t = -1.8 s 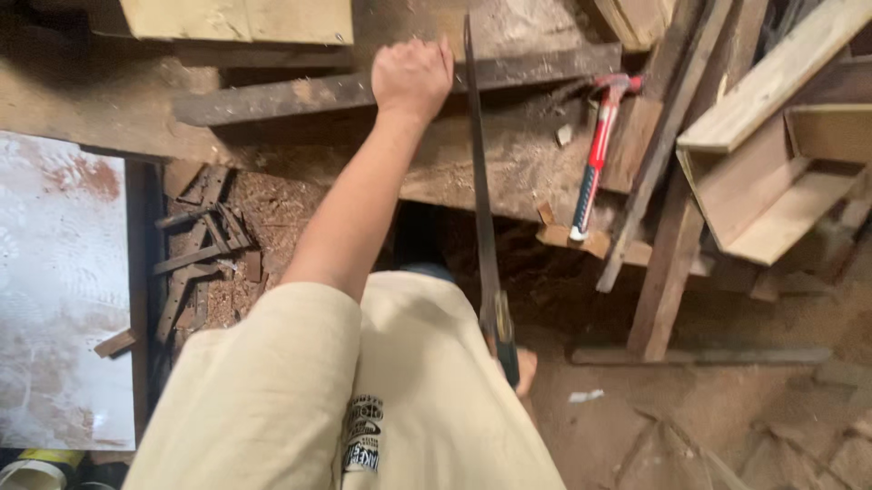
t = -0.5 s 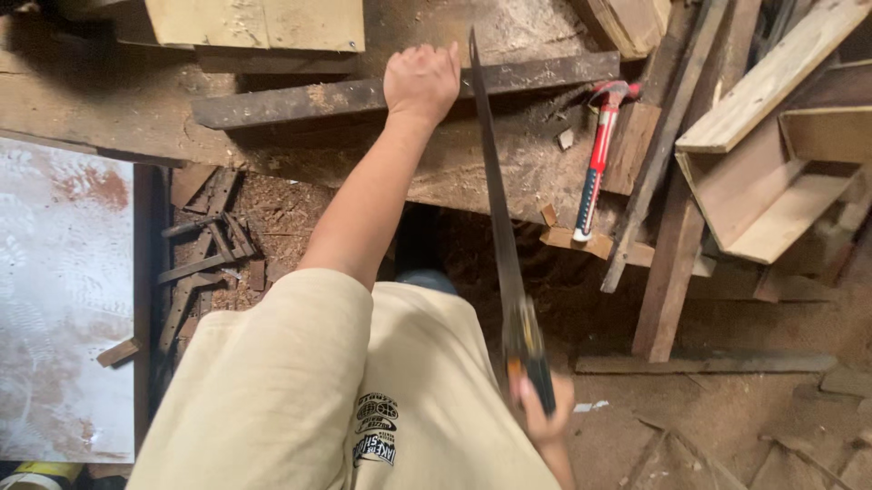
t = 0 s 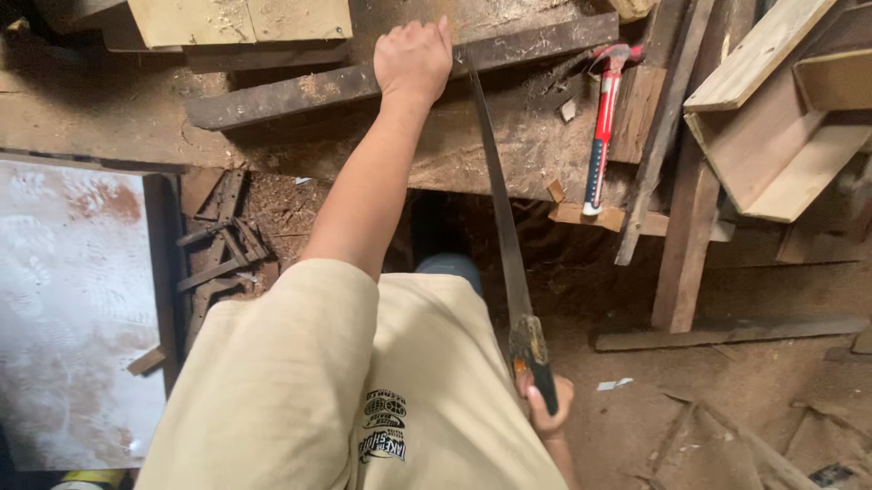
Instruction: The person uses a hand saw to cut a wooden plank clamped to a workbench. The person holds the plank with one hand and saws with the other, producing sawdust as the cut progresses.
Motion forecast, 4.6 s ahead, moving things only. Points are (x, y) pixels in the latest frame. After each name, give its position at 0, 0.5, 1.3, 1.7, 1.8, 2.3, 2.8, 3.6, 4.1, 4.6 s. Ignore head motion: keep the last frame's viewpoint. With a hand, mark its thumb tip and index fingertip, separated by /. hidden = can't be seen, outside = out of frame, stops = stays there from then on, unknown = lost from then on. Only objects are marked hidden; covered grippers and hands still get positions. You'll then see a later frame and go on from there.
hand saw with dark handle: (507, 242) (478, 172) (476, 202) (464, 107) (471, 160) (469, 107) (466, 85) (465, 120) (463, 81) (464, 142)
long dark wooden plank: (402, 73) (408, 64) (407, 62) (404, 58) (397, 62) (409, 66) (400, 61) (401, 58) (399, 52) (396, 60)
left hand: (442, 20)/(426, 49) (431, 13)/(411, 48) (422, 20)/(405, 54) (423, 6)/(404, 41) (418, 15)/(402, 59) (424, 16)/(404, 61) (424, 10)/(404, 47) (425, 3)/(408, 43) (425, 4)/(405, 42) (423, 15)/(403, 58)
right hand: (532, 380)/(524, 384) (492, 299)/(494, 306) (509, 334)/(505, 334) (482, 237)/(480, 241) (500, 297)/(498, 296) (481, 235)/(479, 242) (479, 212)/(475, 226) (484, 252)/(483, 255) (475, 221)/(473, 232) (484, 264)/(483, 265)

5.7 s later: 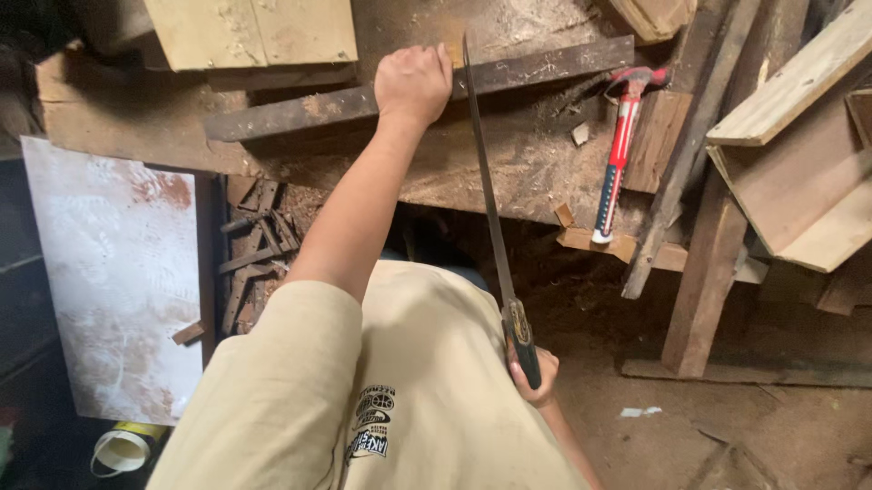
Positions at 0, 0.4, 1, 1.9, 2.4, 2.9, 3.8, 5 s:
hand saw with dark handle: (493, 225) (480, 158) (476, 125) (498, 247) (529, 267) (565, 191) (497, 164) (501, 175)
left hand: (441, 48)/(428, 75) (443, 39)/(427, 71) (440, 43)/(424, 83) (446, 46)/(430, 76) (435, 33)/(422, 61) (471, 60)/(426, 49) (473, 120)/(449, 39) (451, 42)/(428, 77)
right hand: (506, 351)/(505, 342) (494, 286)/(494, 282) (481, 258)/(486, 256) (510, 386)/(511, 383) (536, 404)/(536, 404) (540, 344)/(530, 340) (495, 314)/(493, 316) (532, 317)/(532, 315)

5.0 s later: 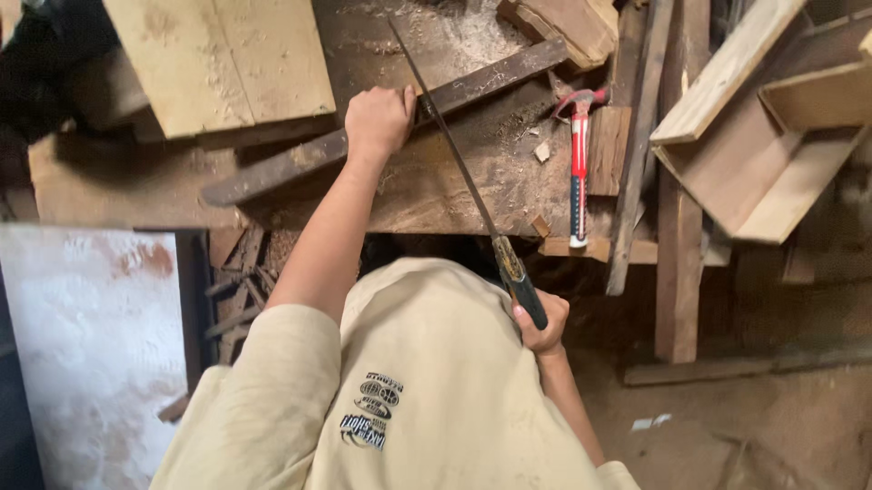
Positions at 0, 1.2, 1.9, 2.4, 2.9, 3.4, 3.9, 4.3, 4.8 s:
hand saw with dark handle: (470, 184) (464, 196) (465, 196) (463, 183) (470, 202) (469, 206) (474, 211) (448, 153) (457, 178)
right hand: (518, 302)/(518, 304) (496, 315)/(496, 312) (506, 312)/(502, 314) (502, 298)/(501, 303) (516, 324)/(516, 323) (513, 322)/(510, 321) (519, 330)/(514, 325) (489, 278)/(489, 281) (500, 298)/(499, 300)

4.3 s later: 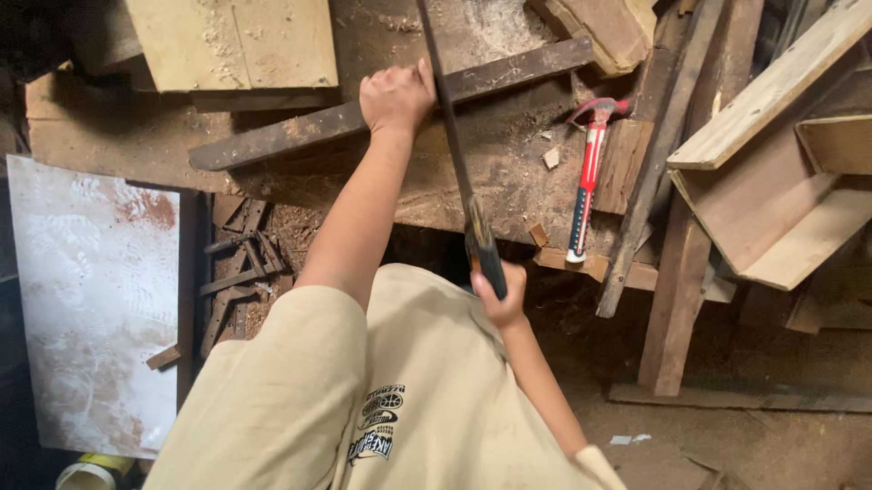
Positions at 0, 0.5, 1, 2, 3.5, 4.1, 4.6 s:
hand saw with dark handle: (456, 150) (463, 177) (459, 186) (471, 203) (450, 145) (456, 167) (480, 235)
right hand: (480, 285)/(482, 288) (489, 307)/(489, 308) (484, 311)/(487, 312) (497, 327)/(497, 324) (473, 273)/(474, 276) (475, 298)/(477, 300) (510, 365)/(508, 361)

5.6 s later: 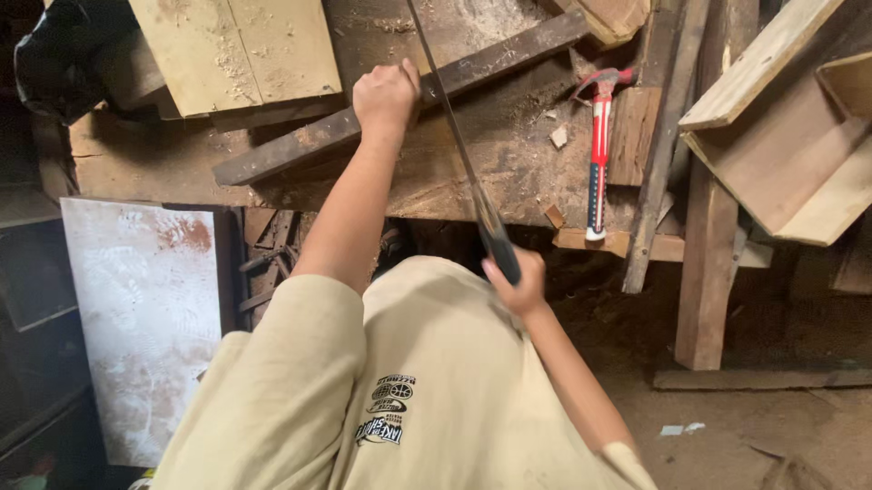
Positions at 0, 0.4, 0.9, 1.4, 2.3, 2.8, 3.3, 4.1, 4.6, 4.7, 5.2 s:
hand saw with dark handle: (456, 136) (474, 194) (498, 234) (482, 195) (481, 210) (492, 230) (467, 166) (491, 212) (460, 152) (478, 194) (452, 151)
right hand: (493, 273)/(501, 276) (507, 326)/(508, 326) (525, 360)/(522, 358) (507, 337)/(508, 329) (517, 337)/(521, 339) (536, 356)/(537, 360) (503, 302)/(509, 303) (533, 340)/(535, 343) (492, 290)/(500, 290) (516, 326)/(523, 326) (484, 286)/(493, 284)

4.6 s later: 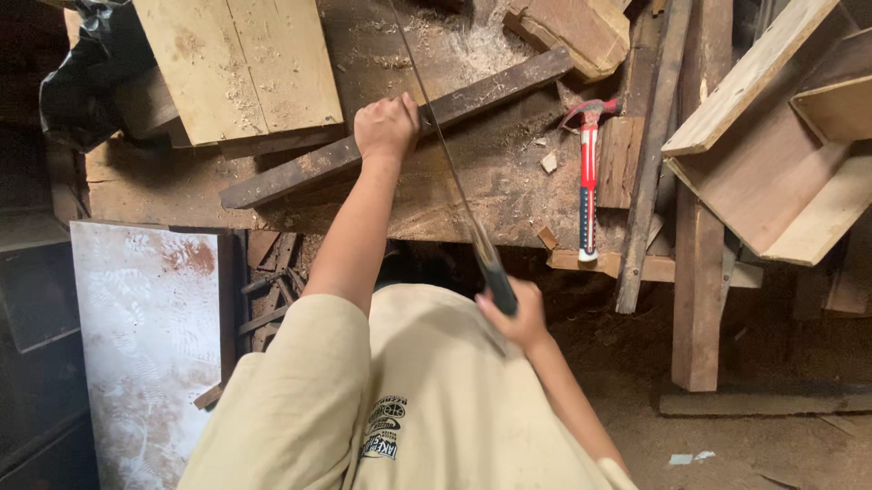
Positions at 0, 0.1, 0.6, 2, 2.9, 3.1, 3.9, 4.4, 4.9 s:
hand saw with dark handle: (454, 170) (473, 210) (446, 170) (452, 172) (489, 253) (473, 212) (448, 169) (470, 214) (470, 211)
long dark wooden plank: (398, 129) (396, 130) (390, 123) (386, 129) (391, 126) (394, 127) (384, 122) stops
right hand: (487, 303)/(496, 304) (511, 339)/(519, 339) (479, 299)/(488, 298) (488, 293)/(496, 294) (527, 363)/(529, 372) (510, 330)/(515, 334) (481, 303)/(489, 306) (510, 334)/(518, 334) (507, 333)/(517, 337)

